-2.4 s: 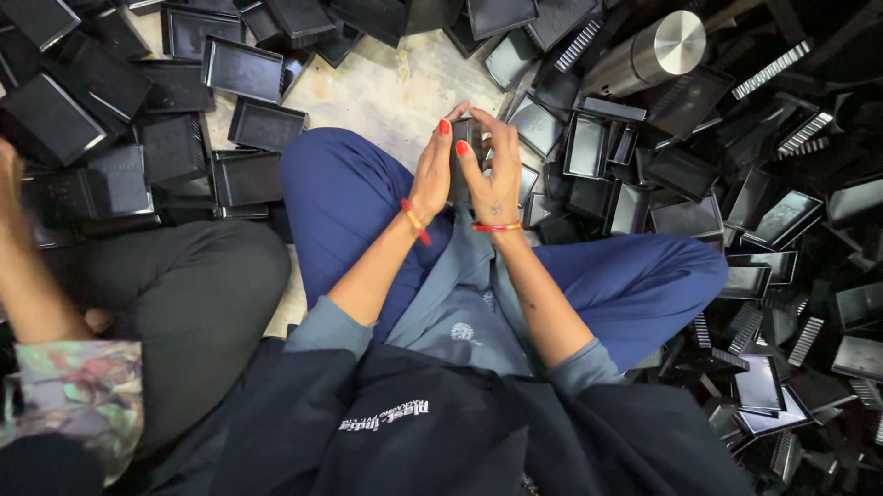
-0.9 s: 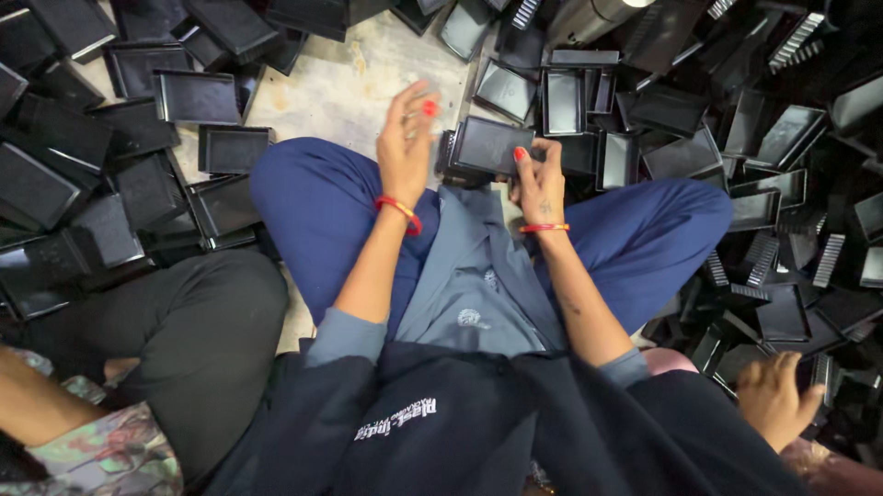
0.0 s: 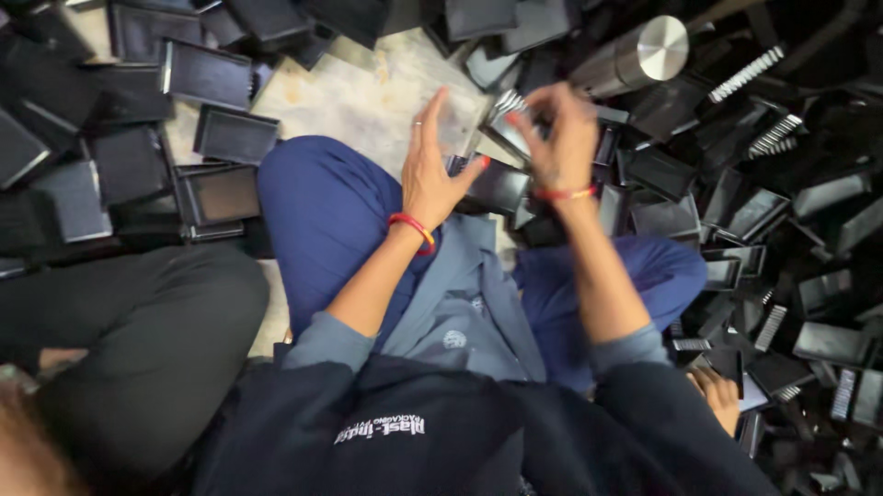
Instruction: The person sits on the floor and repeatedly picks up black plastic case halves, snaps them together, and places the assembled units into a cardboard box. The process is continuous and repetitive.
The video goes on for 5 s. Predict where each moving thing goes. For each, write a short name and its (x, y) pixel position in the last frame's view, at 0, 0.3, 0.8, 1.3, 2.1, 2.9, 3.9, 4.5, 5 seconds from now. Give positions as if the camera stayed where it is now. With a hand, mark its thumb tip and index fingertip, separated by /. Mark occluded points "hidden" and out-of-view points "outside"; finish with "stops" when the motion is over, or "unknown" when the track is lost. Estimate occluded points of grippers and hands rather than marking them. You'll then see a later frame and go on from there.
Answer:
black ribbed plastic case half: (519, 113) (423, 133) (414, 131) (425, 145) (430, 155) (462, 155) hidden hidden hidden
black plastic case lid: (480, 15) (480, 15) (473, 26) (484, 143) (444, 153) (471, 153) (495, 186) stops
black plastic case tray: hidden hidden hidden hidden hidden hidden hidden (490, 58) (383, 116)
left hand: (478, 157)/(446, 98) (461, 146)/(409, 88) (388, 119)/(414, 101) (390, 124)/(421, 92) (410, 127)/(431, 95) (481, 189)/(464, 114) (436, 123)/(446, 113) (448, 122)/(456, 112) (381, 121)/(386, 97)
right hand: (512, 120)/(530, 110) (467, 112)/(470, 106) (473, 73)/outside (479, 142)/(495, 128) (440, 149)/(450, 101) (464, 135)/(487, 105) (529, 180)/(539, 166) (517, 69)/(519, 11) (440, 104)/(437, 86)

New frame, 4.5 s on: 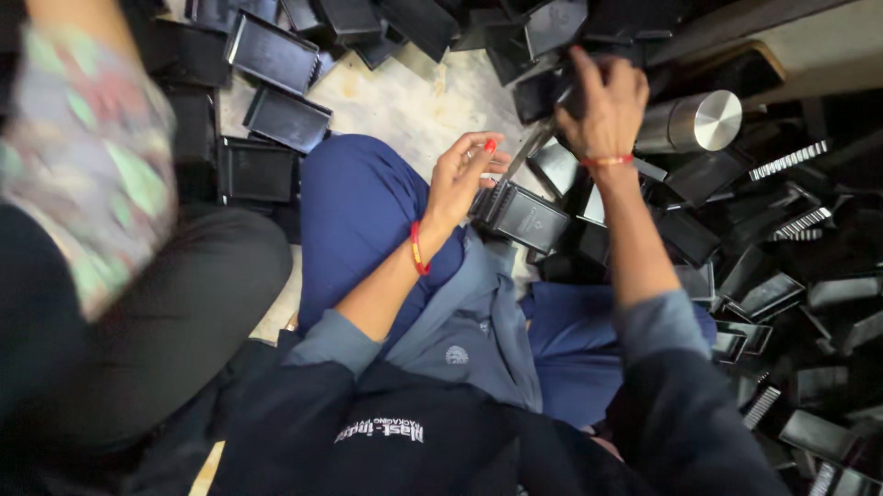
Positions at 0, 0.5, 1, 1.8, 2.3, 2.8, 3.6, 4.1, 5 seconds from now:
black plastic case tray: (542, 94) (430, 129) (443, 135) (464, 170) (468, 182) (524, 193) hidden hidden hidden
black case lid with logo: hidden hidden (496, 50) (501, 139) (477, 195) (535, 208) (534, 227) stops
left hand: (490, 147)/(499, 139) (429, 134)/(437, 111) (402, 127)/(458, 123) (441, 160)/(476, 146) (465, 167)/(483, 152) (504, 211)/(512, 175) (524, 217)/(519, 178) (507, 179)/(504, 155) (491, 171)/(483, 144)
right hand: (566, 109)/(581, 56) (492, 130)/(491, 113) (503, 55)/(520, 46) (503, 160)/(527, 124) (476, 188)/(506, 140) (541, 186)/(567, 169) (556, 232)/(570, 224) (581, 164)/(591, 146) (514, 133)/(558, 64)

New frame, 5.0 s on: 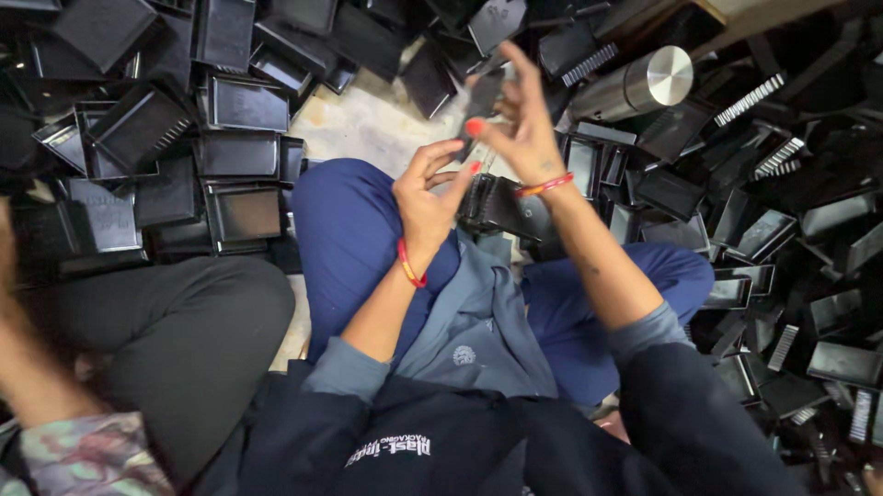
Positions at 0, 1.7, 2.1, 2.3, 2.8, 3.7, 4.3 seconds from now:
black plastic case half: (481, 105) (482, 125) stops
black ribbed plastic case half: hidden outside (478, 59) (455, 146) (447, 226) (439, 196) (431, 292)
glossy black case lid: hidden hidden (506, 56) (479, 210) (470, 275) (459, 193) (440, 274)
left hand: (468, 167)/(455, 143) (436, 146)/(446, 138) (413, 137)/(418, 117) (392, 137)/(439, 117) (406, 245)/(449, 190) (443, 217)/(432, 171) (426, 263)/(418, 254)
right hand: (481, 127)/(509, 54) outside (520, 60)/(487, 30) (493, 211)/(456, 155) (482, 293)/(437, 224) (449, 197)/(468, 154) (455, 302)/(477, 279)

